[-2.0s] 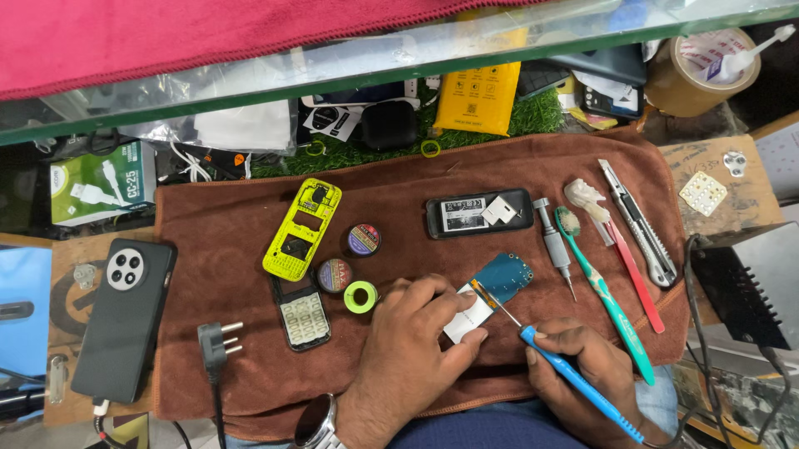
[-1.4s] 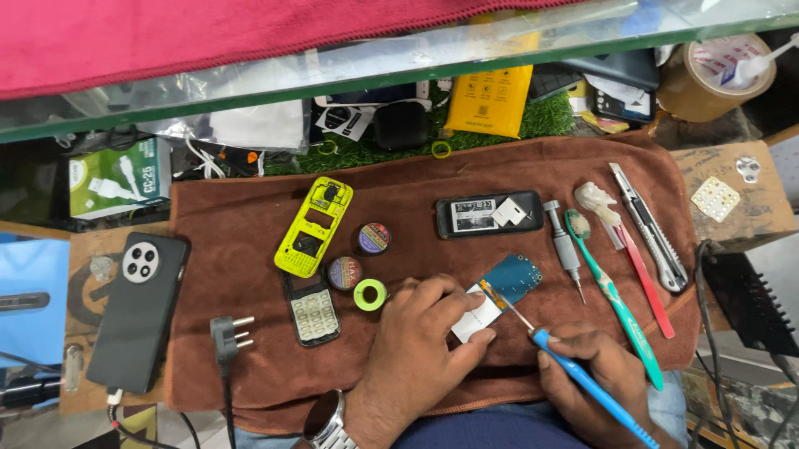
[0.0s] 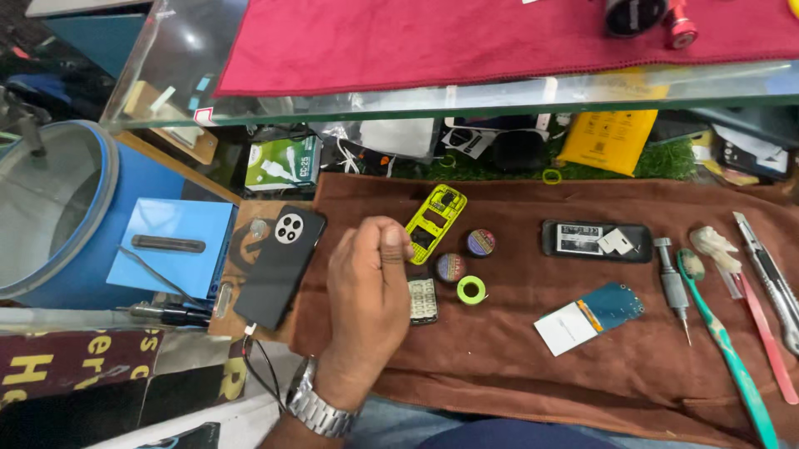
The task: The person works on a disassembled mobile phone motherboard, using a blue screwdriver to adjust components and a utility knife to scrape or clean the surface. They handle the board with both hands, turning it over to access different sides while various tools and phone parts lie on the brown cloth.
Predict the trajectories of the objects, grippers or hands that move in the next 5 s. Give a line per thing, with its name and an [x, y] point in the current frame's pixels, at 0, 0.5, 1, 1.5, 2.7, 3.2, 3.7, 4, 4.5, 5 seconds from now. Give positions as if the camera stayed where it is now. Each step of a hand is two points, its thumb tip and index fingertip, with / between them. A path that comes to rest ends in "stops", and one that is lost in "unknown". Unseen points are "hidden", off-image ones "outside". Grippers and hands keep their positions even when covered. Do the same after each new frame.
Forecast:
silver utility knife: [769, 279] [769, 279] [751, 265] [673, 273] [567, 294] [586, 277] [573, 278] [564, 280] [586, 294] [649, 331]
small round solder paste tin: [451, 267] [451, 267] [442, 272] [453, 273] [523, 301] [526, 277] stops
left hand: [402, 231]/[405, 247] [469, 305]/[451, 269] [462, 321]/[463, 270] [461, 278]/[458, 244] [528, 321]/[527, 282] [498, 282]/[494, 242] [519, 305]/[515, 261] [527, 309]/[520, 272] [516, 309]/[512, 261] [528, 299]/[527, 268]

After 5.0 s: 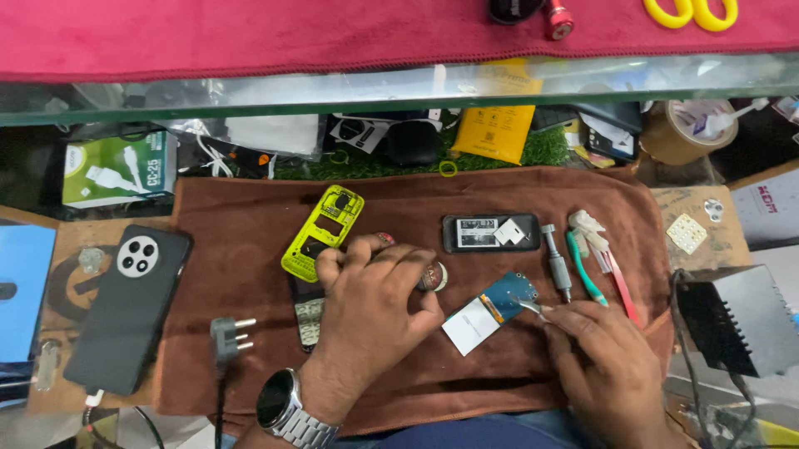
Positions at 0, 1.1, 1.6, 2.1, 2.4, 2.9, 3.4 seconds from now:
silver utility knife: [539, 311] [517, 316] [538, 329] [528, 329] [538, 332] [517, 323] [519, 328]
left hand: [430, 295]/[427, 263] [440, 291]/[436, 261] [441, 290]/[441, 257] [440, 293]/[435, 259] [439, 295]/[433, 260] [482, 345]/[466, 294] [482, 345]/[461, 305]
right hand: [551, 332]/[551, 307] [545, 353]/[520, 316] [553, 345]/[533, 314] [548, 355]/[524, 319] [543, 350]/[540, 316] [538, 352]/[525, 321] [545, 359]/[527, 329]

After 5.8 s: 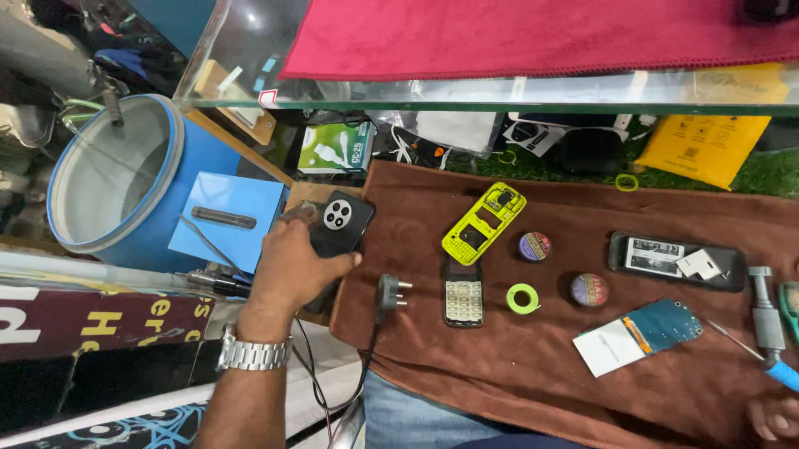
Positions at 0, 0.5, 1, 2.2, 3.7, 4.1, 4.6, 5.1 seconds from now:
blue phone motherboard with display: [638, 335] [638, 335] [638, 335] [643, 351] stops
black smartphone with round camera: [332, 247] [301, 237] [324, 252] [372, 259] stops
left hand: [355, 249]/[315, 207] [307, 233]/[314, 229] [329, 246]/[334, 233] [636, 395]/[632, 328] [644, 404]/[614, 331] [637, 399]/[615, 324] [639, 393]/[620, 324] [639, 392]/[619, 322]

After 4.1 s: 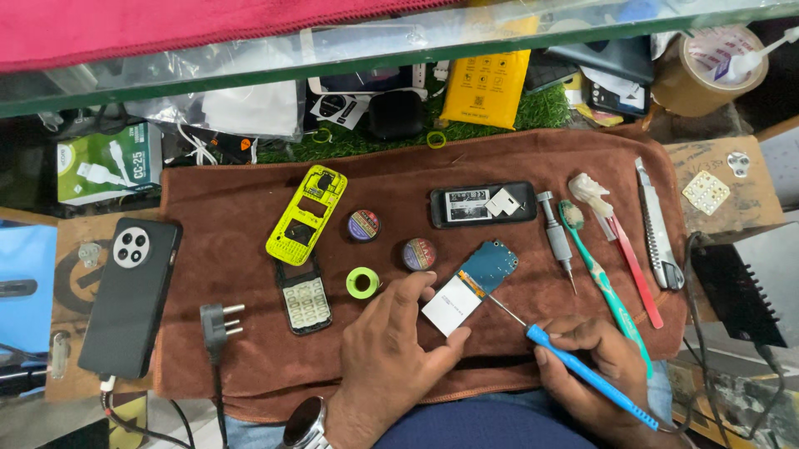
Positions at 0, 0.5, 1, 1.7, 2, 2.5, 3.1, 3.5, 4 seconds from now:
left hand: [463, 335]/[430, 277] [463, 330]/[432, 276] [463, 329]/[430, 275] [463, 334]/[457, 289] [465, 336]/[465, 294] [465, 333]/[450, 280] [465, 334]/[453, 290] stops
right hand: [540, 356]/[560, 346] [537, 356]/[558, 345] [538, 356]/[559, 347] [538, 357]/[558, 348] [538, 357]/[556, 348] [535, 356]/[555, 345] [534, 353]/[552, 341] [533, 352]/[549, 337] [529, 352]/[545, 336]

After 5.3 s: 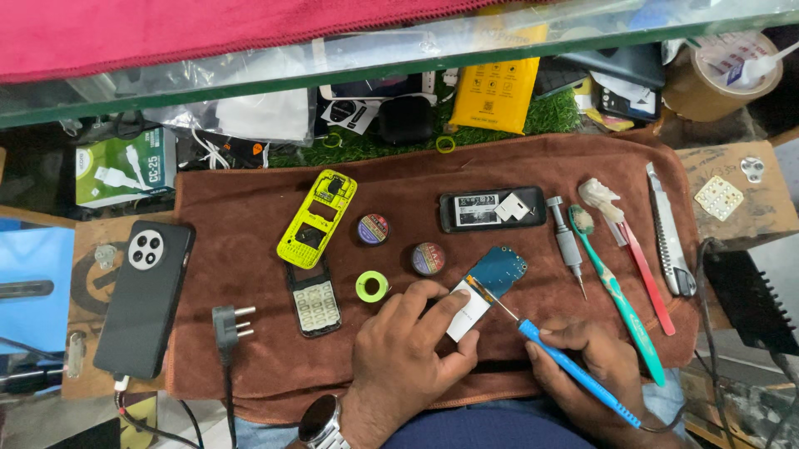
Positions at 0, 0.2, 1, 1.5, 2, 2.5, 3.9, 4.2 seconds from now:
blue-handled soldering iron: [558, 358] [558, 359] [562, 360] [563, 362] [565, 365] [564, 363] [732, 429] [736, 426]
blue phone motherboard with display: [481, 289] [480, 290] [479, 291] [480, 291] [482, 291] [480, 291] [453, 277] [447, 273]
left hand: [473, 336]/[462, 296] [473, 335]/[463, 296] [472, 337]/[461, 297] [473, 337]/[462, 297] [473, 336]/[463, 297] [472, 336]/[462, 297] [438, 315]/[406, 263] [432, 309]/[391, 254]
right hand: [532, 349]/[549, 335] [531, 350]/[546, 336] [535, 352]/[552, 338] [539, 356]/[552, 341] [540, 356]/[557, 345] [537, 354]/[555, 342] [711, 412]/[745, 409] [718, 412]/[747, 416]

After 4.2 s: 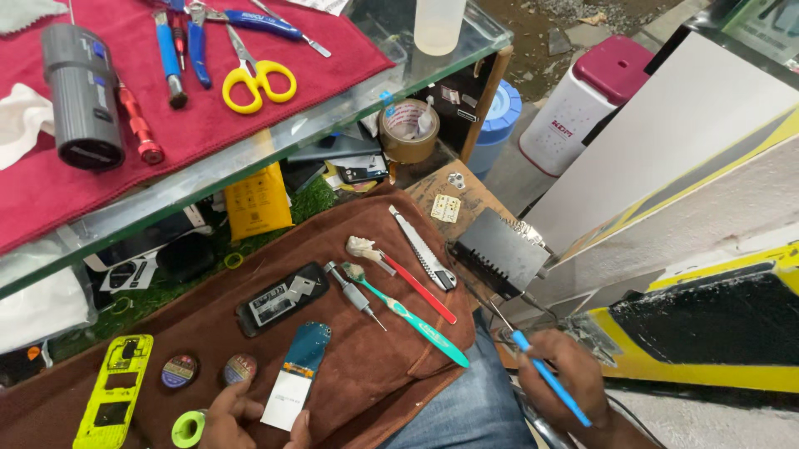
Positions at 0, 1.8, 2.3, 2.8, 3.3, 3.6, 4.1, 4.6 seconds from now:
blue-handled soldering iron: [539, 364] hidden hidden [427, 301] [355, 350] [365, 339] [414, 349] [395, 389]
blue phone motherboard with display: [297, 373] [283, 334] [315, 374] [304, 403] [306, 394] stops
left hand: [301, 414]/[237, 386] [277, 342]/[276, 332] [322, 394]/[326, 372] outside [171, 432]/[157, 412] [181, 410]/[175, 395] [303, 426]/[306, 412] [331, 422]/[347, 407]

